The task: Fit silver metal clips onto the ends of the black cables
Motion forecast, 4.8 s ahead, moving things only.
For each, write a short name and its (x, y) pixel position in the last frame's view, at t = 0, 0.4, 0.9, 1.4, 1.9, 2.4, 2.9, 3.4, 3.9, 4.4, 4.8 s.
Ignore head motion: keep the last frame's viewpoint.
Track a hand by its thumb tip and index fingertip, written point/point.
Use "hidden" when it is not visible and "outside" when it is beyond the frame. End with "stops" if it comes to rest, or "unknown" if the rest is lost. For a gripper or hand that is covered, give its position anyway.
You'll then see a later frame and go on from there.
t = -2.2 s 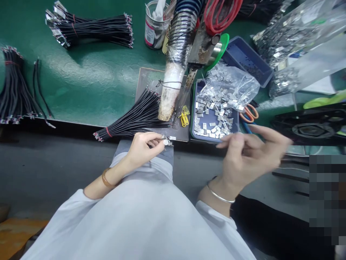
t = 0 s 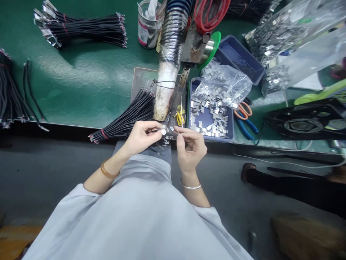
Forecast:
silver metal clip: (172, 129) (172, 127) (169, 125) (170, 128) (170, 128) (169, 131) (169, 135) (175, 135) (167, 136) (171, 135) (171, 131)
left hand: (166, 133)/(166, 135) (166, 130)/(167, 132) (165, 129)/(167, 131) (165, 130)/(169, 130) (164, 131)/(168, 133) (165, 133)/(167, 138) (163, 136)/(162, 138) (165, 139)/(162, 135) (166, 141)/(163, 140) (166, 135)/(165, 139) (165, 132)/(166, 137)
right hand: (177, 135)/(175, 136) (171, 134)/(169, 139) (170, 134)/(169, 140) (172, 132)/(170, 134) (171, 131)/(170, 136) (173, 134)/(173, 139) (170, 131)/(170, 136) (169, 143)/(166, 137) (164, 137)/(163, 139) (188, 139)/(188, 137) (171, 134)/(169, 136)

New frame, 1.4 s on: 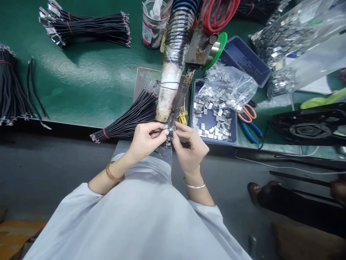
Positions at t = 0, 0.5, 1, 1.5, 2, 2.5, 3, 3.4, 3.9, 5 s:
silver metal clip: (172, 129) (172, 130) (171, 132) (170, 137) (177, 136) (168, 137) (173, 136) (173, 132) (173, 128) (170, 138)
left hand: (167, 132)/(171, 132) (166, 132)/(170, 135) (167, 134)/(169, 139) (165, 137)/(164, 139) (167, 140)/(164, 136) (168, 143)/(165, 141) (168, 137)/(167, 140) (167, 133)/(167, 138) (166, 129)/(168, 133) (164, 138)/(166, 140)
right hand: (174, 133)/(172, 136) (174, 132)/(172, 137) (175, 136)/(175, 141) (172, 132)/(172, 137) (171, 145)/(168, 139) (166, 138)/(165, 140) (190, 141)/(190, 139) (173, 135)/(171, 138) (172, 130)/(171, 134) (194, 151)/(194, 147)

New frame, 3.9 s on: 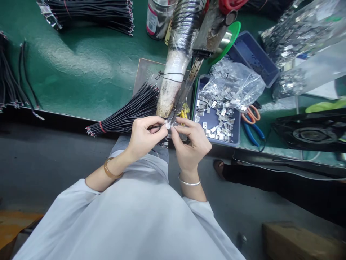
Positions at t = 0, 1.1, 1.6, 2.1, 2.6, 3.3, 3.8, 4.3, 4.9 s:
black cable: (156, 126) (154, 135) (161, 134) (151, 143) (149, 143) (156, 131) (156, 127) (155, 128) (151, 137)
silver metal clip: (173, 124) (170, 136) (172, 136) (168, 147) (168, 148) (174, 129) (174, 125) (174, 125) (167, 141)
small yellow tool: (184, 111) (184, 111) (183, 111) (180, 125) (177, 128) (180, 118) stops
left hand: (166, 126)/(168, 129) (163, 135)/(165, 137) (161, 135)/(161, 136) (155, 142)/(153, 145) (154, 144)/(152, 146) (165, 132)/(167, 134) (166, 127)/(169, 130) (165, 127)/(169, 130) (162, 134)/(161, 139)
right hand: (172, 127)/(171, 130) (194, 150)/(194, 146) (180, 113)/(186, 120) (175, 129)/(185, 140) (172, 133)/(182, 146) (195, 134)/(195, 132) (176, 130)/(174, 134) (175, 133)/(175, 138) (217, 124)/(218, 131)

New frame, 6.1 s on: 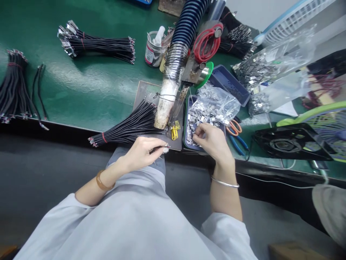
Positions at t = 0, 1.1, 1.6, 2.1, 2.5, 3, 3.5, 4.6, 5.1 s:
black cable: (156, 149) (154, 142) (154, 142) (154, 143) (155, 142) (154, 139) stops
silver metal clip: hidden (172, 141) (172, 139) (167, 140) (167, 138) (170, 137) stops
left hand: (166, 147)/(167, 150) (168, 144)/(164, 146) (167, 146)/(165, 148) (165, 146)/(164, 148) (166, 146)/(166, 148) (167, 143)/(166, 145) (166, 138)/(167, 141) (167, 139)/(167, 142) (166, 140)/(166, 144)
right hand: (195, 137)/(198, 138) (176, 146)/(174, 147) (176, 143)/(175, 145) (168, 144)/(167, 145) (169, 144)/(168, 145) (174, 144)/(175, 144) (169, 140)/(168, 146) (170, 140)/(169, 143) (171, 140)/(170, 144)

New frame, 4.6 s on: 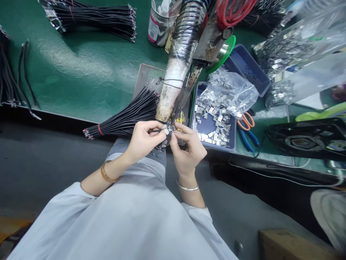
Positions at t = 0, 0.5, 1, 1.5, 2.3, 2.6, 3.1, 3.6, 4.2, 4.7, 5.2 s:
black cable: (155, 131) (156, 132) (156, 131) (156, 131) (156, 136) (151, 136) (155, 138) (155, 133) (155, 131) (158, 141) hidden
silver metal clip: (171, 128) (172, 129) (172, 128) (172, 128) (173, 139) (169, 137) (170, 140) (172, 130) (172, 129) (174, 140) hidden
left hand: (169, 132)/(168, 135) (168, 133)/(167, 138) (168, 132)/(169, 136) (168, 131)/(171, 134) (168, 140)/(167, 140) (165, 137)/(159, 147) (167, 142)/(166, 146) (167, 133)/(167, 137) (166, 132)/(168, 135) (166, 140)/(168, 144) (158, 126)/(157, 132)
right hand: (172, 133)/(171, 137) (173, 134)/(172, 138) (172, 132)/(171, 134) (170, 132)/(171, 135) (176, 137)/(175, 140) (174, 134)/(174, 137) (173, 137)/(173, 143) (172, 137)/(172, 139) (172, 134)/(172, 139) (204, 143)/(200, 144) (198, 121)/(201, 124)

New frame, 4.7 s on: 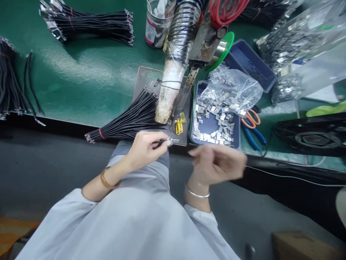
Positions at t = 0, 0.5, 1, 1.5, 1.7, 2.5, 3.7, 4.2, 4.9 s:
black cable: hidden (159, 124) (160, 139) (154, 136) (154, 136) (155, 136) (156, 135) (155, 135) (156, 132)
silver metal clip: hidden hidden hidden hidden hidden (168, 135) (172, 137) (173, 133) (173, 129)
left hand: (166, 141)/(169, 146) (158, 128)/(158, 134) (163, 139)/(164, 142) (164, 137)/(163, 142) (165, 139)/(165, 143) (165, 138)/(166, 141) (167, 140)/(168, 140) (167, 137)/(167, 140) (167, 132)/(170, 133)
right hand: (205, 144)/(200, 145) (199, 121)/(202, 123) (213, 123)/(214, 126) (211, 129)/(212, 133) (209, 125)/(211, 127) (169, 138)/(167, 139) (174, 140)/(172, 141) (174, 140)/(174, 142) (172, 137)/(168, 142)

